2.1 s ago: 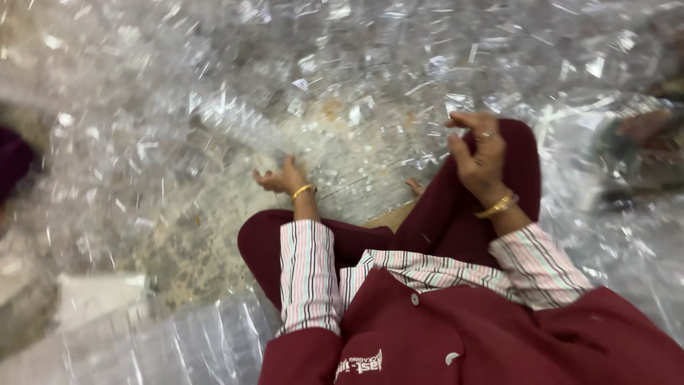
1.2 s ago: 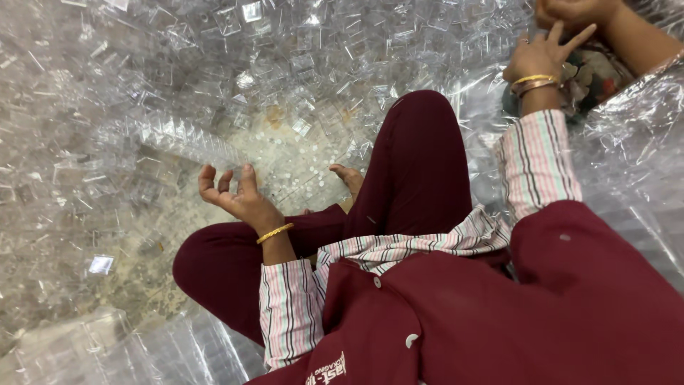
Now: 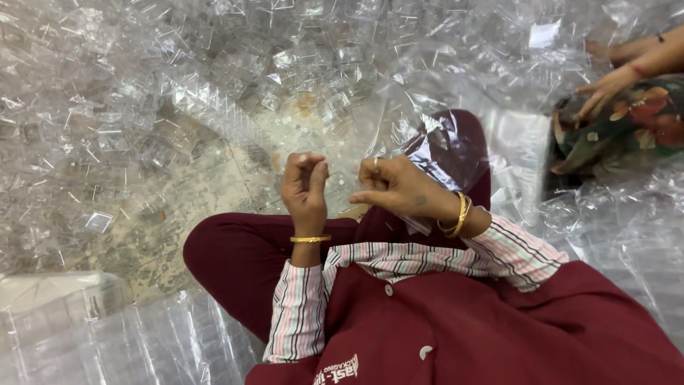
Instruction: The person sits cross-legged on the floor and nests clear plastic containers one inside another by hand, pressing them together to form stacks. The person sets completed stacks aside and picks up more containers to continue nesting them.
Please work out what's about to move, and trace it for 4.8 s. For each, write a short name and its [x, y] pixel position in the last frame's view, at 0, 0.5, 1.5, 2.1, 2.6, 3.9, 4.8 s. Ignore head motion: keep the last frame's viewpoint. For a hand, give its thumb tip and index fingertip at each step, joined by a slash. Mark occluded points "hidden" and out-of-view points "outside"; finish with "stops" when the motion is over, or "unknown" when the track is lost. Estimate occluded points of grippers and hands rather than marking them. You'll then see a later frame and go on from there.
clear plastic sleeve bag: [422, 144] [398, 145] [404, 162] [383, 143] [320, 192] [302, 173] [374, 128]
left hand: [327, 163]/[322, 159] [287, 171]/[289, 171] [305, 189]/[304, 189] [328, 183]/[315, 173] [325, 154]/[305, 131] [298, 127]/[302, 108] [268, 123]/[225, 126]
right hand: [355, 199]/[374, 189] [361, 202]/[358, 203] [351, 182]/[335, 190] [336, 203]/[298, 184] [309, 265]/[301, 268] [331, 264]/[302, 264] [386, 132]/[385, 91]

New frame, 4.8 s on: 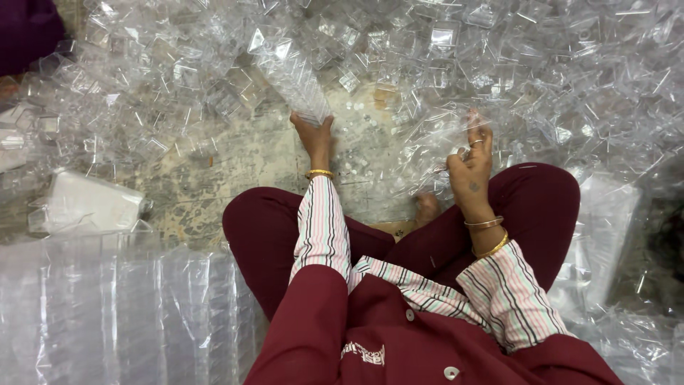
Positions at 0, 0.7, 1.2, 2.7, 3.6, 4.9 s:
long stack of nested clear containers: [291, 77] [407, 182] [375, 274] [363, 239] [370, 227] [380, 194]
clear plastic sleeve bag: [444, 150] [472, 165] [430, 193] [431, 197] [410, 185] [409, 168]
left hand: [334, 107]/[290, 97] [389, 225]/[369, 179] [345, 282]/[319, 215] [345, 279]/[312, 238] [350, 279]/[320, 230] [359, 232]/[332, 195]
right hand: [455, 159]/[472, 114] [439, 203]/[450, 97] [395, 271]/[387, 205] [533, 159]/[521, 136] [491, 99]/[460, 63] [467, 114]/[413, 78]

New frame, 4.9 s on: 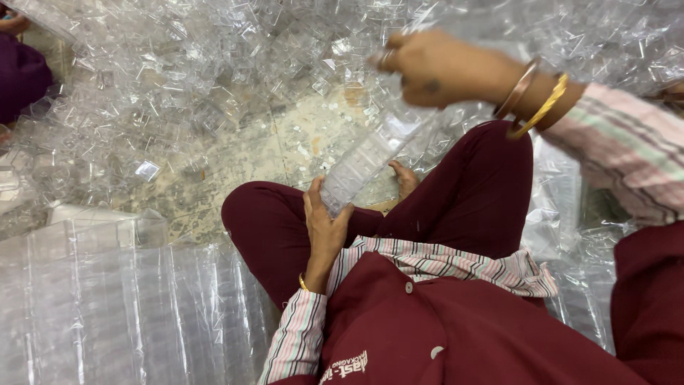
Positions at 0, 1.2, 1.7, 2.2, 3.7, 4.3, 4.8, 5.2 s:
long stack of nested clear containers: [363, 166] [368, 221] [379, 228] [376, 224] [370, 169] stops
clear plastic sleeve bag: [385, 139] [363, 241] [369, 255] [369, 251] [376, 189] stops
medium stack of nested clear containers: hidden hidden hidden hidden hidden [431, 83] [355, 118] [393, 102]
left hand: [350, 204]/[322, 174] [384, 214]/[382, 177] [384, 230]/[385, 201] [386, 226]/[386, 198] [396, 141]/[404, 117] [330, 124]/[309, 90] [359, 135]/[343, 86] [339, 130]/[331, 109]
right hand: [421, 76]/[374, 57] [347, 323]/[301, 319] [489, 201]/[489, 193] [455, 186]/[458, 163] [498, 128]/[504, 102] [416, 109]/[422, 66] [364, 149]/[360, 98] [394, 91]/[389, 85]

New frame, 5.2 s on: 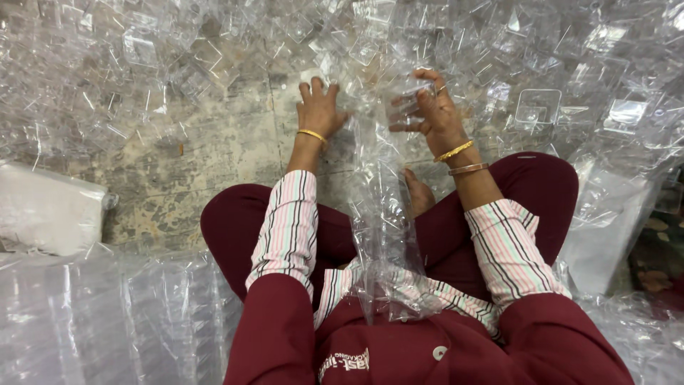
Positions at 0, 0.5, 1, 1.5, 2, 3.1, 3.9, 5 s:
medium stack of nested clear containers: [417, 102] [465, 73] [433, 87] [380, 98] [380, 103] [381, 111] [401, 87] [381, 108]
small clear plastic container: [313, 81] [349, 84] [371, 95] hidden hidden hidden hidden hidden
left hand: [344, 113]/[339, 86] [363, 96]/[346, 62] [392, 125]/[379, 81] [385, 106]/[373, 75] [356, 98]/[350, 83] [360, 120]/[359, 116] [342, 82]/[322, 57] [366, 105]/[364, 104]
right hand: [422, 91]/[415, 76] [486, 71]/[475, 53] [447, 84]/[448, 51] [384, 127]/[408, 66] [370, 126]/[402, 75] [382, 143]/[377, 100] [411, 100]/[414, 63] [368, 131]/[401, 83]

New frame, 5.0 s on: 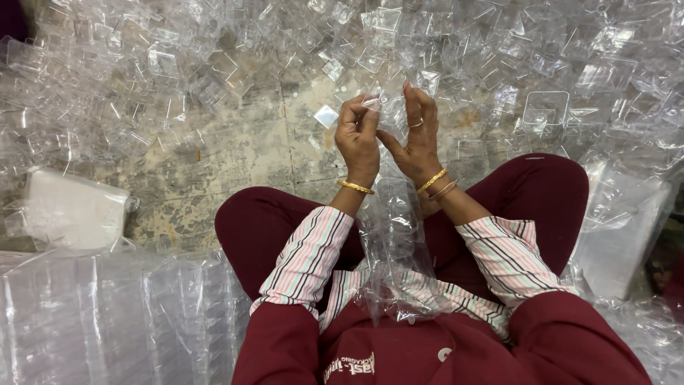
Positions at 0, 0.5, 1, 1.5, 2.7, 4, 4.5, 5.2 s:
medium stack of nested clear containers: [389, 112] [390, 123] [398, 140] [411, 132] [413, 88] [393, 100] [386, 113] [401, 112]
left hand: [374, 109]/[373, 108] [370, 105]/[374, 97] [382, 104]/[385, 102] [378, 103]/[381, 96] [370, 81]/[360, 76] [393, 92]/[379, 79] [368, 90]/[384, 81] [333, 90]/[330, 78]
right hand: [376, 135]/[408, 86] [421, 121]/[394, 87] [432, 119]/[394, 93] [442, 106]/[406, 84] [443, 85]/[422, 69] [401, 114]/[414, 70] [406, 118]/[395, 84] [406, 112]/[410, 70]

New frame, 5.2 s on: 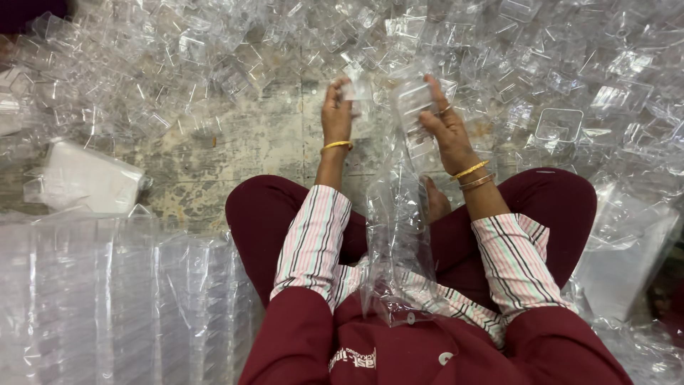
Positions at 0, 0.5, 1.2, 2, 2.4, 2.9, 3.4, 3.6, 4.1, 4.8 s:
medium stack of nested clear containers: [417, 115] [404, 130] [397, 98] [293, 96] stops
small clear plastic container: [351, 88] [335, 77] hidden hidden hidden hidden hidden hidden hidden hidden
short stack of nested clear containers: hidden hidden hidden hidden [432, 93] [438, 98] [429, 119] [418, 122] [439, 126] [424, 132]
left hand: [351, 91]/[350, 78] [343, 83]/[327, 62] [399, 111]/[394, 83] [317, 90]/[269, 97] [364, 99]/[352, 91] [378, 105]/[373, 96] [418, 122]/[416, 124] [399, 117]/[401, 120] [414, 115]/[423, 107] [402, 114]/[409, 107]
right hand: [421, 118]/[429, 78] [409, 139]/[408, 95] [407, 131]/[423, 85] [418, 109]/[413, 77] [411, 105]/[417, 83] [408, 101]/[448, 68] [413, 140]/[444, 98] [403, 145]/[437, 102] [463, 110]/[447, 75] [452, 118]/[434, 84]

